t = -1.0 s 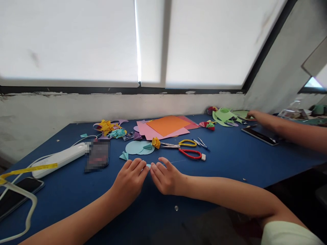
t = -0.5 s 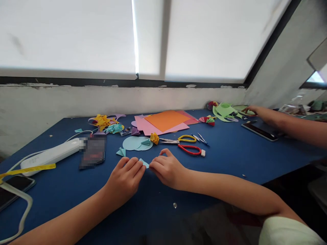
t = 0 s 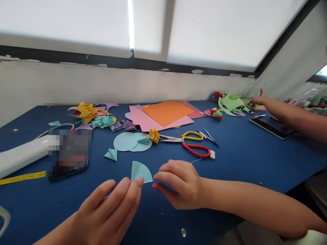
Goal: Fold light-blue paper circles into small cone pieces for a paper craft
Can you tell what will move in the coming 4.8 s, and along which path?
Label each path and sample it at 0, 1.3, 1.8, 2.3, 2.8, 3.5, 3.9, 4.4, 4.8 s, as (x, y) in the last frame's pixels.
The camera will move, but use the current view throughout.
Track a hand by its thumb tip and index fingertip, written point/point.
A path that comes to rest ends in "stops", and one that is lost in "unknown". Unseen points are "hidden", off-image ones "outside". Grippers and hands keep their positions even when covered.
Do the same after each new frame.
thin pale-blue stick: (195, 161) (188, 161) (182, 164) (172, 173) (172, 171) (109, 190) (193, 180) (192, 174) (192, 169)
left hand: (132, 207)/(142, 187) (132, 204)/(145, 190) (136, 203)/(147, 191) (141, 199)/(149, 188) (140, 191)/(147, 181) (144, 197)/(149, 187) (141, 195)/(147, 186) (137, 190)/(143, 184) (138, 192)/(144, 186)
right hand: (158, 186)/(157, 180) (155, 185)/(153, 182) (157, 193)/(151, 186) (159, 194)/(152, 189) (158, 192)/(152, 186) (159, 187)/(154, 188) (159, 186)/(154, 188) (158, 184)/(151, 181) (157, 185)/(152, 183)

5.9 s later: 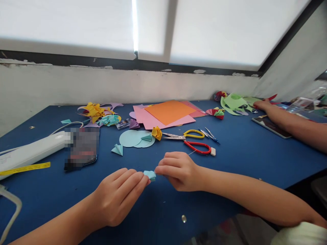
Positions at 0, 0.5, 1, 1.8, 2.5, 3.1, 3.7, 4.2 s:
thin pale-blue stick: (191, 153) (194, 157) (197, 159) (194, 159) (187, 164) (183, 167) (182, 164) (202, 176)
left hand: (143, 186)/(148, 182) (142, 190)/(149, 180) (146, 216)/(152, 188) (139, 202)/(148, 186) (138, 209)/(150, 189) (144, 192)/(151, 182) (148, 192)/(151, 182) (146, 195)/(150, 185)
right hand: (166, 172)/(157, 174) (157, 178)/(158, 174) (159, 181)/(159, 176) (160, 185)/(158, 177) (167, 196)/(157, 181) (161, 192)/(154, 178) stops

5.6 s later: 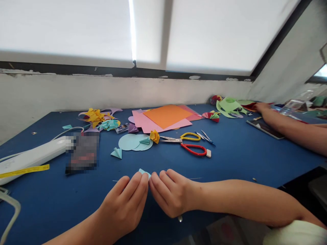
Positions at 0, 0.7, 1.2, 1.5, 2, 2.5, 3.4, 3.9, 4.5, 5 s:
thin pale-blue stick: (192, 179) (186, 174) (193, 178) (198, 181) (191, 173) (183, 168) (184, 172) (185, 177) (195, 172) (188, 168)
left hand: (144, 195)/(149, 184) (142, 188)/(147, 183) (144, 185)/(148, 179) (145, 191)/(149, 181) (146, 189)/(148, 181) (144, 196)/(151, 185) (146, 205)/(152, 191) (146, 198)/(153, 186) (143, 191)/(148, 183) (143, 193)/(149, 185)
right hand: (155, 192)/(150, 182) (155, 190)/(150, 182) (155, 194)/(151, 185) (155, 192)/(151, 184) (157, 189)/(152, 180) (157, 190)/(153, 181) (161, 197)/(154, 186) (159, 198)/(151, 185) (164, 182)/(159, 185) (161, 184)/(155, 179)

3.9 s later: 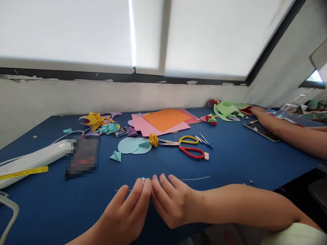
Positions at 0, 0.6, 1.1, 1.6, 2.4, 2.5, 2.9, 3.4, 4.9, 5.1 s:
thin pale-blue stick: (183, 180) (192, 174) (185, 170) (190, 172) (192, 176) (192, 176) (186, 173) (185, 173) (189, 174) (186, 174)
left hand: (145, 201)/(152, 188) (141, 193)/(146, 186) (142, 195)/(147, 187) (143, 184)/(147, 186) (144, 188)/(149, 184) (142, 189)/(149, 185) (146, 198)/(150, 189) (145, 200)/(149, 191) (143, 193)/(148, 186) (143, 188)/(145, 187)
right hand: (157, 200)/(150, 187) (162, 185)/(158, 188) (159, 186)/(153, 182) (162, 183)/(159, 188) (158, 187)/(158, 190) (158, 187)/(158, 190) (157, 189)/(155, 188) (156, 189)/(153, 186) (159, 188)/(155, 185) (159, 192)/(153, 185)

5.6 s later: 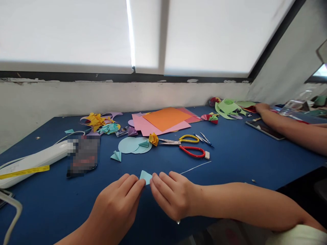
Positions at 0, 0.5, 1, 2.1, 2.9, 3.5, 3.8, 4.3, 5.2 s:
thin pale-blue stick: (183, 173) (183, 172) (182, 173) (177, 169) (180, 169) (186, 169) (187, 168) (185, 163) (179, 163)
left hand: (141, 186)/(147, 184) (142, 189)/(146, 188) (140, 191)/(145, 187) (142, 196)/(145, 189) (143, 203)/(146, 190) (140, 201)/(145, 190) (142, 205)/(148, 193) (138, 203)/(146, 191) (139, 194)/(145, 188)
right hand: (157, 194)/(151, 185) (156, 194)/(151, 185) (156, 192)/(151, 184) (154, 190)/(150, 183) (155, 189)/(151, 183) (156, 183)/(154, 181) (155, 187)/(152, 181) (154, 183)/(152, 177) (158, 189)/(151, 177)

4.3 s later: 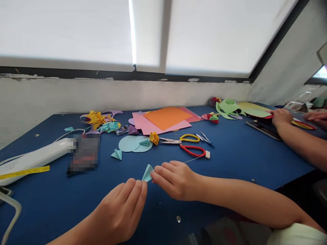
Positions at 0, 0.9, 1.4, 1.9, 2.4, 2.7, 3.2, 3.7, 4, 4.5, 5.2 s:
light-blue folded paper piece: (148, 174) (148, 174) (149, 183) (147, 174) (149, 175) (146, 168) (135, 153) (148, 166) stops
thin pale-blue stick: (186, 162) (181, 162) (172, 166) (180, 161) (192, 168) (191, 155) (167, 140) (166, 161) stops
left hand: (140, 201)/(147, 189) (141, 192)/(147, 186) (146, 193)/(151, 196) (143, 194)/(147, 186) (143, 202)/(147, 188) (137, 197)/(142, 180) (128, 163)/(130, 160) (140, 181)/(143, 175) (147, 168)/(146, 182) (148, 170)/(144, 182) (139, 178)/(143, 173)
right hand: (156, 181)/(154, 175) (160, 188)/(152, 175) (155, 197)/(151, 180) (159, 185)/(153, 175) (158, 181)/(158, 180) (164, 170)/(158, 170) (174, 139)/(173, 141) (157, 171)/(151, 169) (156, 174)/(151, 172) (156, 176)/(152, 172) (155, 179)/(151, 171)

